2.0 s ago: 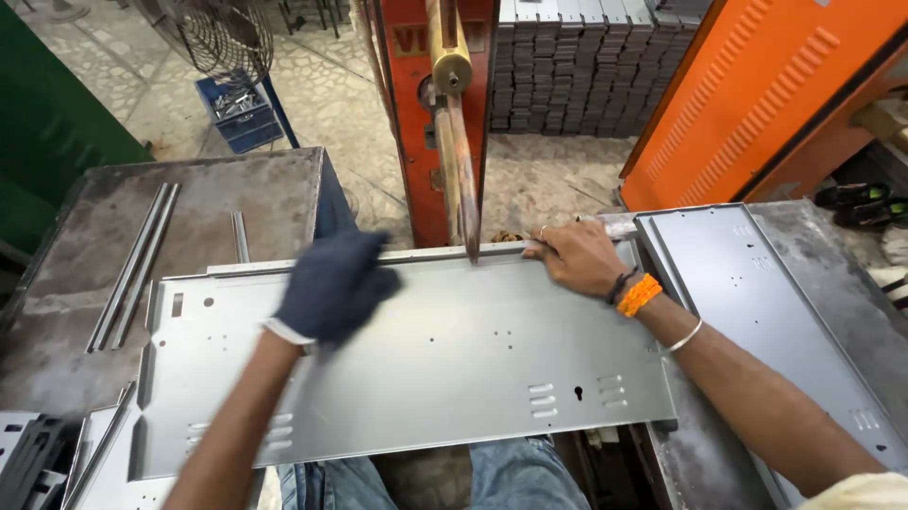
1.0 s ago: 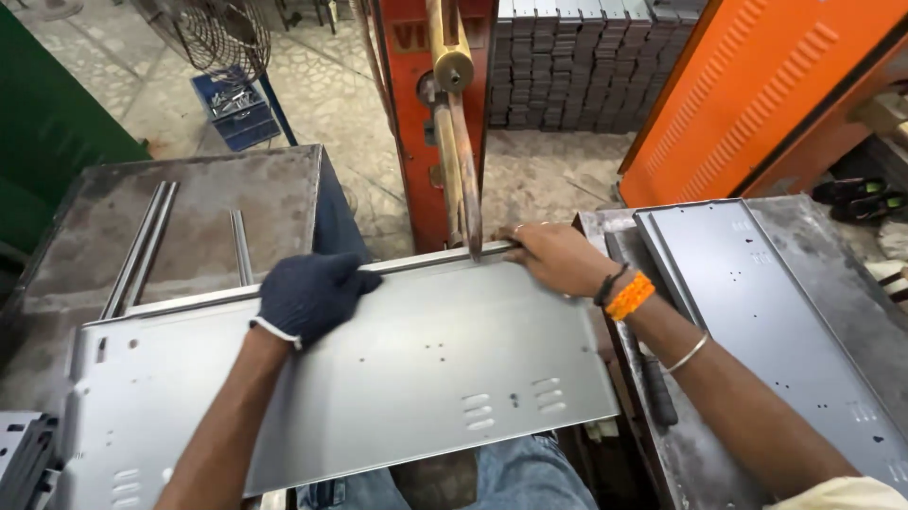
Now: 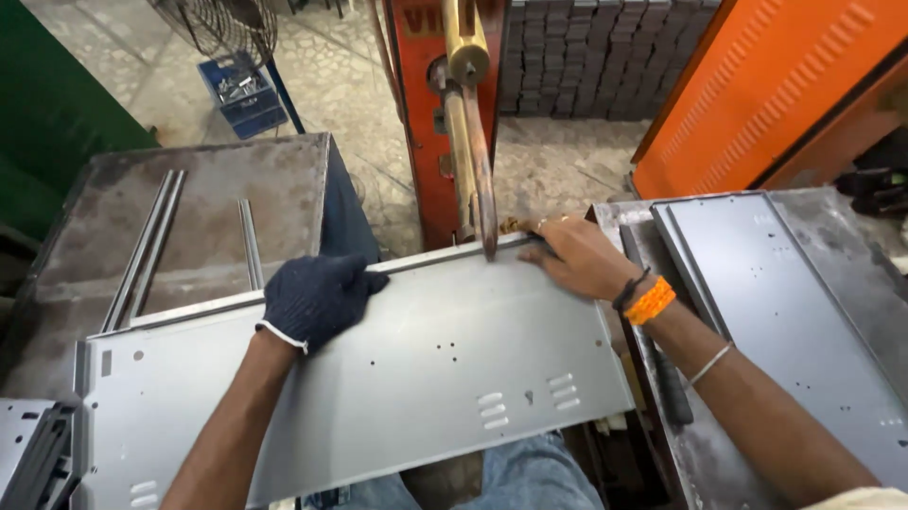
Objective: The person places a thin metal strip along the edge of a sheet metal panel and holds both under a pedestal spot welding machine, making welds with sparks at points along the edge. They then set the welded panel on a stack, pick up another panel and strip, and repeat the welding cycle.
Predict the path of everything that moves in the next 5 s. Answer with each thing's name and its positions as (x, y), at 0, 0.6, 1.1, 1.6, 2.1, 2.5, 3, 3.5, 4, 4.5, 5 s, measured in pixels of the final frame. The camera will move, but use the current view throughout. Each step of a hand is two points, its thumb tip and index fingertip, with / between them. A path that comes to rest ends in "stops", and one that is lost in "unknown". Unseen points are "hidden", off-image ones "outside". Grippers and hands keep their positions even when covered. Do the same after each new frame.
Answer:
louvered sheet metal panel: (355, 380) (360, 373) (367, 381) (320, 381) (346, 415) (400, 475) (403, 489) (401, 489) (319, 494) outside (170, 485)
long metal bar: (376, 268) (379, 264) (389, 277) (347, 272) (364, 298) (420, 370) (432, 377) (452, 363) (476, 378) (367, 409) (312, 416)
left hand: (381, 280)/(359, 283) (383, 279)/(364, 280) (389, 281)/(368, 286) (342, 289)/(326, 289) (361, 313)/(341, 314) (414, 378)/(396, 376) (426, 403)/(402, 391) (415, 393)/(396, 379) (303, 397)/(294, 405) outside (215, 425)/(239, 403)
right hand: (527, 245)/(533, 233) (541, 242)/(524, 227) (548, 253)/(536, 242) (532, 248)/(529, 245) (526, 257)/(528, 257) (525, 360)/(523, 327) (496, 370)/(485, 350) (500, 363)/(509, 349) (533, 405)/(545, 398) (446, 435)/(452, 433) (425, 442)/(431, 430)

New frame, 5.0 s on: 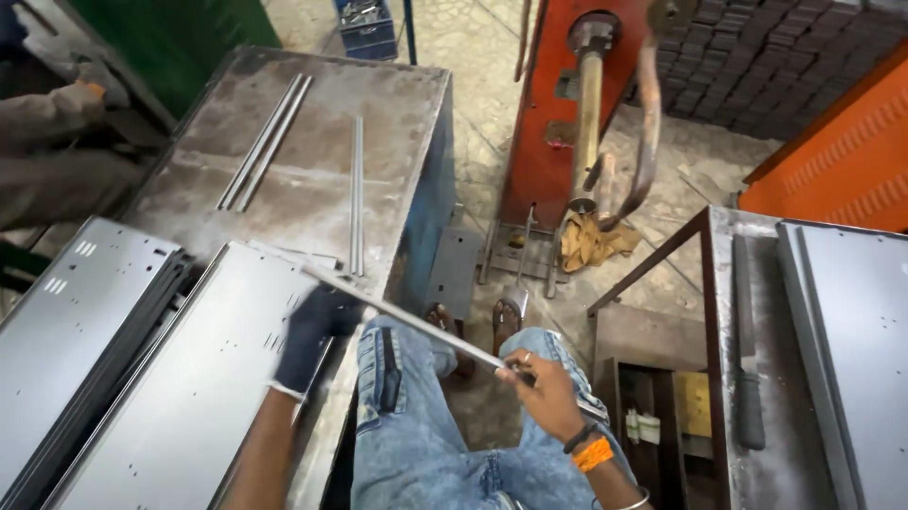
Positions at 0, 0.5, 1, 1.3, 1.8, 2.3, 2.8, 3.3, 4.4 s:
long metal bar: (404, 316) (520, 332) (521, 315) (526, 312) (528, 321) (530, 317) (550, 321) (660, 357) (889, 388)
louvered sheet metal panel: (863, 361) (863, 361) (863, 361) (863, 361) (863, 361) (863, 361) (863, 361) (863, 361) outside
left hand: (322, 294)/(341, 284) (447, 254)/(458, 262) (462, 259)/(473, 264) (469, 262)/(479, 267) (485, 270)/(493, 275) (483, 263)/(492, 273) (501, 269)/(509, 275) (619, 292)/(623, 299) (786, 368)/(791, 381)
right hand: (501, 373)/(508, 366) (678, 329)/(682, 310) (694, 317)/(700, 299) (716, 349)/(726, 330) (747, 423)/(761, 398) (752, 398)/(772, 366) (732, 374)/(762, 324) (755, 406)/(801, 353) (861, 407)/(884, 421)

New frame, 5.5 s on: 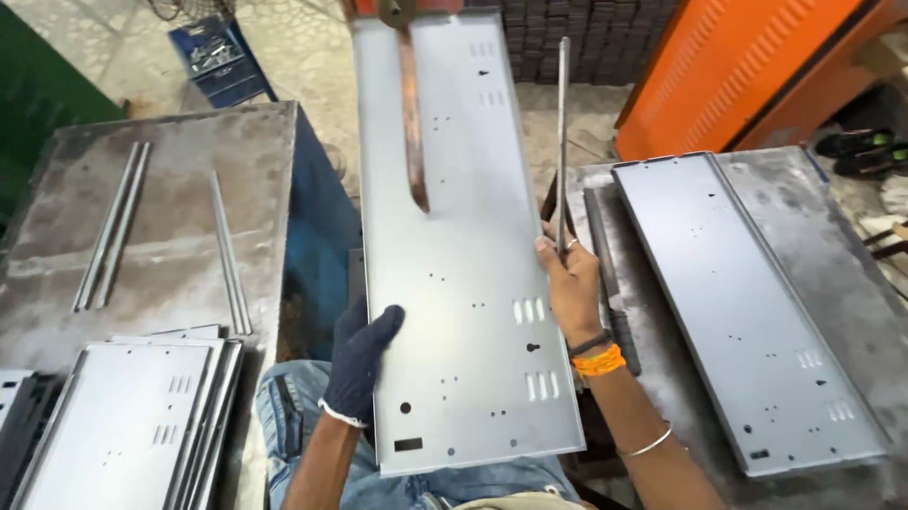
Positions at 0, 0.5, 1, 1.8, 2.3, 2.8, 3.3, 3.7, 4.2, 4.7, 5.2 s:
long metal bar: (562, 163) (573, 169) (448, 180) (436, 155) (470, 159) (456, 151) (434, 143) stops
louvered sheet metal panel: (457, 255) (415, 253) (435, 243) (432, 241) (433, 241) (427, 225) (437, 232) stops
thin metal strip: (227, 255) (227, 255) (227, 255) (227, 255) (227, 255) (206, 234) (201, 266) (168, 264) (359, 187) (426, 155) (426, 152)
left hand: (400, 313)/(405, 289) (323, 270)/(296, 239) (304, 257)/(272, 175) (254, 179)/(257, 165) (232, 283)/(228, 281) (231, 305)/(226, 310) (200, 337)/(214, 338) (24, 365)/(37, 349) (263, 209)/(254, 203) (303, 181)/(290, 187) (273, 180)/(276, 172)
right hand: (544, 244)/(542, 230) (622, 214)/(616, 220) (447, 184)/(466, 166) (448, 158)/(460, 152) (465, 157)/(483, 155) (462, 159)/(478, 150) (449, 145)/(457, 142) (441, 146)/(454, 137) (445, 150)/(458, 139) (448, 151)/(451, 138) (453, 147)/(450, 138)

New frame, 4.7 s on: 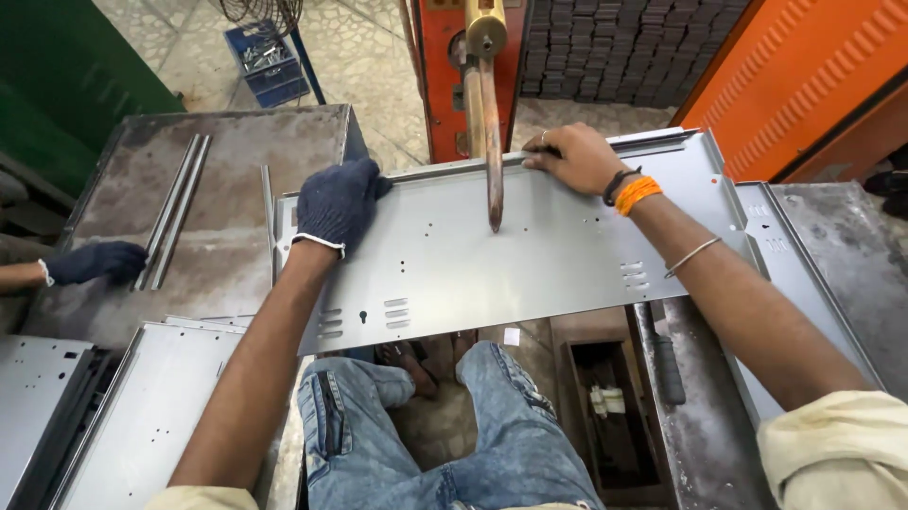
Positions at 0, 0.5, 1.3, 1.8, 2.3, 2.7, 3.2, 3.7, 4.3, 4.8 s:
long metal bar: (525, 154) (523, 153) (512, 159) (507, 159) (502, 159) (509, 157) (512, 164) (535, 187) (572, 212) (617, 208)
louvered sheet metal panel: (511, 244) (511, 241) (506, 241) (506, 243) (506, 243) (511, 243) (511, 249) (526, 276) (568, 301) (613, 296)
thin metal strip: (511, 164) (511, 160) (501, 167) (492, 166) (486, 168) (490, 166) (502, 171) (527, 195) (566, 220) (616, 213)
left hand: (384, 180)/(370, 185) (356, 176)/(357, 169) (352, 178)/(351, 153) (322, 158)/(329, 129) (325, 161)/(332, 130) (343, 183)/(347, 164) (337, 183)/(335, 180) (353, 219)/(347, 210) (403, 222)/(394, 217) (444, 228)/(437, 224)
right hand: (527, 161)/(528, 149) (533, 157)/(529, 149) (526, 162)/(535, 153) (521, 162)/(531, 156) (519, 162)/(529, 151) (519, 162)/(528, 152) (522, 164)/(542, 164) (543, 199)/(561, 195) (589, 210)/(607, 202) (620, 225)/(644, 213)

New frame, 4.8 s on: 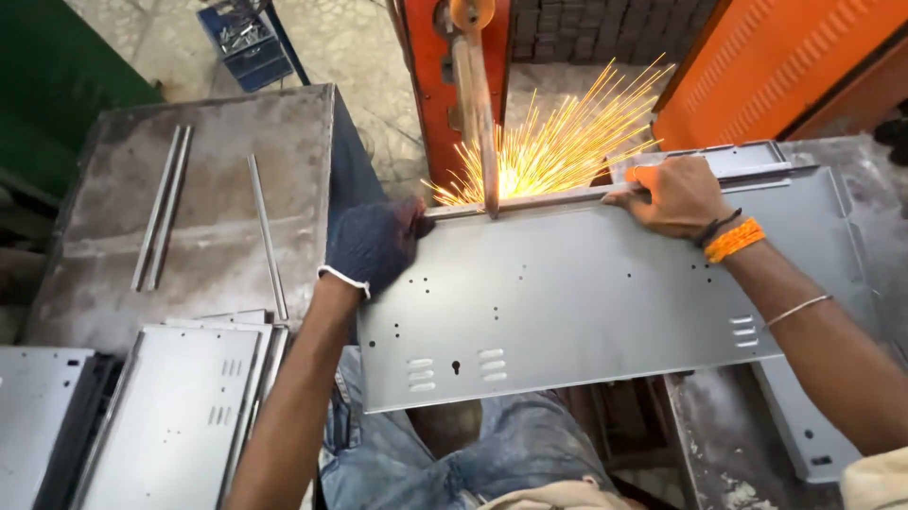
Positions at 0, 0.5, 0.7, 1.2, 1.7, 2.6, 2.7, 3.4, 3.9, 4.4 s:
long metal bar: (603, 191) (633, 182) (636, 188) (527, 184) (450, 198) (438, 206) (441, 205) (424, 209) (382, 221) (362, 228)
louvered sheet metal panel: (603, 283) (657, 272) (660, 277) (524, 282) (438, 294) (418, 310) (420, 308) (402, 313) (360, 325) (334, 337)
thin metal strip: (596, 201) (630, 190) (634, 197) (520, 193) (443, 208) (446, 215) (449, 213) (439, 217) (396, 228) (376, 234)
left hand: (422, 224)/(415, 220) (434, 173)/(423, 128) (435, 177)/(430, 131) (352, 221)/(343, 208) (323, 230)/(312, 209) (444, 218)/(420, 220) (443, 218)/(422, 219) (427, 218)/(407, 223) (385, 230)/(364, 237) (368, 236)/(338, 246)
right hand: (607, 208)/(632, 193) (654, 186)/(691, 179) (660, 182)/(699, 177) (551, 193)/(574, 175) (553, 181)/(568, 185) (529, 200)/(544, 198) (529, 199)/(542, 192) (540, 198)/(550, 186) (530, 198)/(536, 191) (504, 203)/(505, 197)

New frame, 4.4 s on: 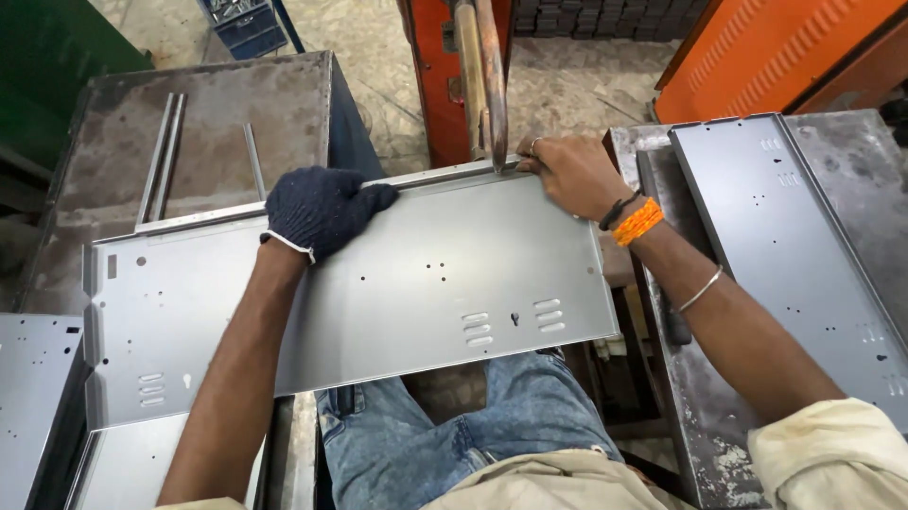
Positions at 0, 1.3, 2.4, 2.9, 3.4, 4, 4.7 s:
long metal bar: (383, 184) (371, 183) (434, 272) (437, 286) (452, 280) (564, 272) (387, 314)
louvered sheet metal panel: (355, 293) (352, 279) (412, 355) (415, 369) (418, 363) (343, 363) (119, 506)
left hand: (391, 191)/(358, 202) (386, 191)/(353, 199) (434, 284)/(402, 289) (445, 312)/(421, 301) (448, 304)/(419, 292) (354, 289)/(336, 295) (153, 364)/(157, 353)
right hand: (527, 162)/(528, 156) (527, 158)/(535, 160) (576, 240)/(570, 233) (531, 298)/(527, 264) (482, 301)/(491, 265) (650, 328)/(659, 327) (480, 350)/(489, 340)

